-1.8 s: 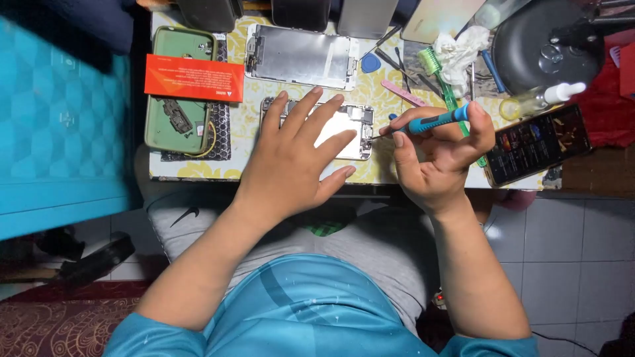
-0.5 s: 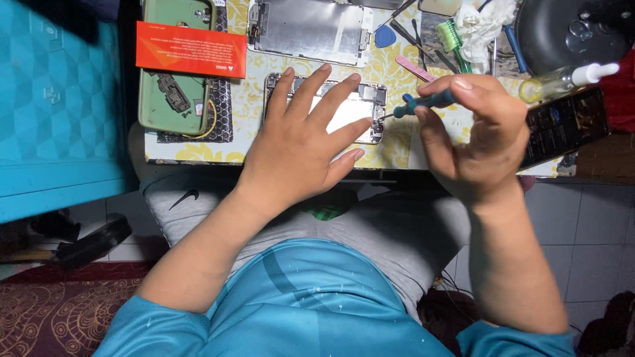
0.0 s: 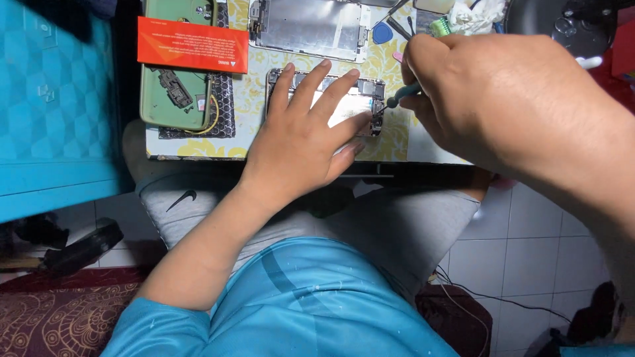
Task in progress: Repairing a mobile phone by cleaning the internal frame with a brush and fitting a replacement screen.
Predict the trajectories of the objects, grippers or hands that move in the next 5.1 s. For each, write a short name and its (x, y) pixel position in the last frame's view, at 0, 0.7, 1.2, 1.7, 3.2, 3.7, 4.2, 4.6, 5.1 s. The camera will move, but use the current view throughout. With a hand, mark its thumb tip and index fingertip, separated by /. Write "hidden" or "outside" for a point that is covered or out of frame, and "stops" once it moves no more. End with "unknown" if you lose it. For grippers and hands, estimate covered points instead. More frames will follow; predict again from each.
blue-handled screwdriver: (405, 92) (407, 94) (392, 98) (435, 61) (418, 77) stops
red and white phone battery: (192, 45) (192, 45) (192, 45) (192, 45) (215, 47) (219, 46) (320, 70) (378, 143) (334, 109)
open phone body: (332, 103) (333, 105) (333, 106) (326, 113) (342, 106) (337, 100) (383, 115) (383, 115) (334, 102)
left hand: (351, 143)/(365, 118) (358, 143)/(363, 118) (364, 143)/(358, 121) (338, 139)/(324, 123) (229, 76)/(232, 19) (238, 76)/(238, 13) (300, 90)/(307, 6) (370, 158)/(375, 130) (335, 143)/(293, 62)
right hand: (418, 95)/(447, 75) (415, 103)/(435, 64) (392, 106)/(421, 80) (469, 68)/(455, 53) (375, 129)/(376, 104) (375, 129)/(374, 92) (395, 137)/(383, 104) (363, 156)/(383, 136) (372, 111)/(381, 114)

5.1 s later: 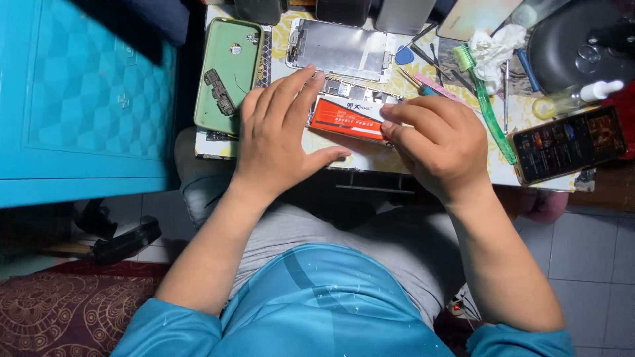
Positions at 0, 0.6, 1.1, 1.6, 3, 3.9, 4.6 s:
red and white phone battery: (352, 119) (341, 114) (341, 112) (348, 112) (378, 119) (370, 124) (372, 124)
open phone body: (352, 112) (343, 106) (343, 105) (349, 103) (383, 106) (376, 115) (374, 114)
left hand: (354, 151)/(320, 78) (344, 132)/(318, 83) (345, 133)/(314, 87) (336, 139)/(305, 109) (368, 134)/(371, 96) (365, 138)/(373, 94) (366, 139)/(379, 91)
right hand: (386, 122)/(395, 126) (379, 125)/(380, 121) (378, 129)/(378, 122) (415, 127)/(390, 125) (396, 123)/(397, 128) (396, 128)/(399, 135) (398, 129)/(399, 137)

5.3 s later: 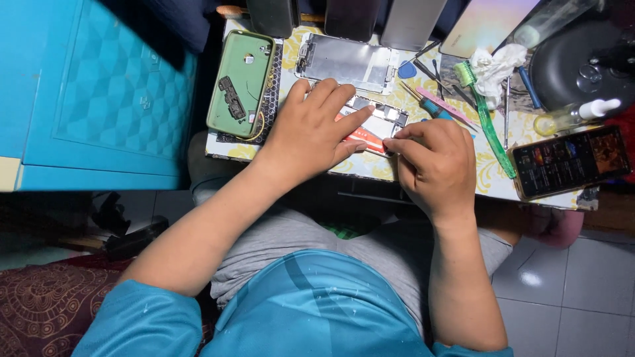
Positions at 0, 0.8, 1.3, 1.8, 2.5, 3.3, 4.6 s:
red and white phone battery: (365, 135) (367, 137) (364, 140) (340, 128) (340, 136) (356, 124) (356, 124)
open phone body: (365, 125) (367, 126) (363, 130) (340, 120) (339, 127) (354, 112) (354, 112)
phone screen with metal backing: (346, 63) (346, 63) (346, 63) (339, 62) (337, 68) (305, 140) (336, 183)
green toothbrush: (485, 119) (485, 119) (485, 119) (485, 119) (485, 119) (477, 101) (394, 171)
left hand: (364, 146)/(368, 108) (367, 146)/(370, 108) (363, 151)/(368, 111) (326, 149)/(323, 148) (329, 183)/(328, 157) (306, 101)/(321, 82) (333, 154)/(353, 112)
right hand: (394, 140)/(390, 146) (401, 138)/(385, 148) (430, 122)/(421, 114) (362, 82)/(372, 47) (362, 92)/(371, 75) (484, 109)/(492, 107) (412, 189)/(411, 165)

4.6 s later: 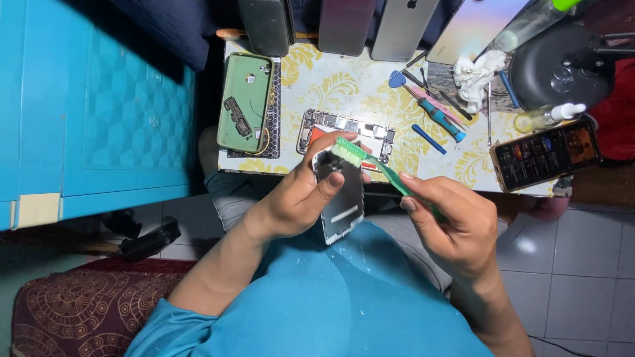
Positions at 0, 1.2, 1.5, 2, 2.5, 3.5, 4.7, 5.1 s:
phone screen with metal backing: (340, 194) (326, 203) (324, 212) (332, 209) (334, 188) (321, 162) (335, 180) (258, 188)
green toothbrush: (390, 176) (410, 162) (374, 176) (377, 180) (378, 172) (365, 184) (417, 172) (334, 146)
left hand: (339, 178)/(352, 136) (312, 166)/(356, 148) (320, 180)/(358, 165) (325, 176)/(365, 173) (335, 160)/(339, 145) (330, 137)/(336, 134) (319, 132)/(327, 128) (221, 149)/(227, 141)
right hand: (406, 199)/(404, 179) (430, 185)/(428, 167) (394, 197)/(384, 178) (402, 195)/(390, 185) (404, 196)/(394, 179) (394, 203)/(383, 194) (430, 194)/(424, 180) (351, 166)/(343, 155)

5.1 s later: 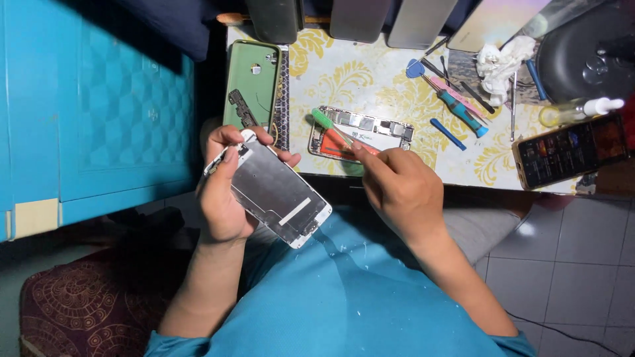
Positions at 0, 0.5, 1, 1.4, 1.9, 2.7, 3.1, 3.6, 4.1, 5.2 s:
open phone body: (359, 135) (359, 135) (359, 135) (359, 135) (359, 135) (379, 142) (369, 138) stops
phone screen with metal backing: (271, 190) (277, 188) (346, 167) (438, 149) (365, 180) (304, 116) (307, 119) (320, 121) (313, 105) (327, 106)
green toothbrush: (348, 142) (447, 100) (475, 97) stops
left hand: (231, 151)/(237, 142) (238, 150)/(244, 140) (332, 146)/(316, 123) (294, 163)/(300, 83) (344, 205)/(389, 116) (326, 164)/(329, 98) (331, 164)/(332, 105) (340, 161)/(337, 108) (330, 147)/(332, 97) (336, 149)/(348, 104)
right hand: (368, 166)/(361, 154) (456, 137)/(455, 114) (461, 138)/(459, 134) (470, 169)/(476, 151) (401, 177)/(398, 162) (388, 168)/(388, 129) (365, 163)/(356, 124) (362, 154)/(351, 117) (368, 150)/(362, 116) (364, 151)/(354, 120)

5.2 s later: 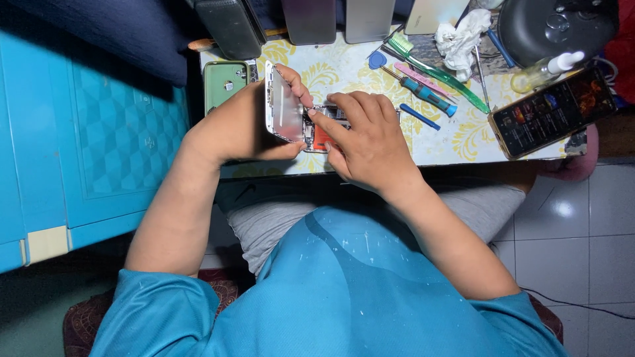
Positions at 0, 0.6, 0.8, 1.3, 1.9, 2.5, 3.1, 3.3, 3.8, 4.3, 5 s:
right hand: (332, 143)/(315, 115) (325, 145)/(318, 119) (323, 144)/(318, 117) (319, 141)/(318, 113) (317, 142)/(316, 113) (311, 143)/(316, 111) (312, 144)/(317, 122) (312, 145)/(315, 123) (319, 142)/(317, 111) stops

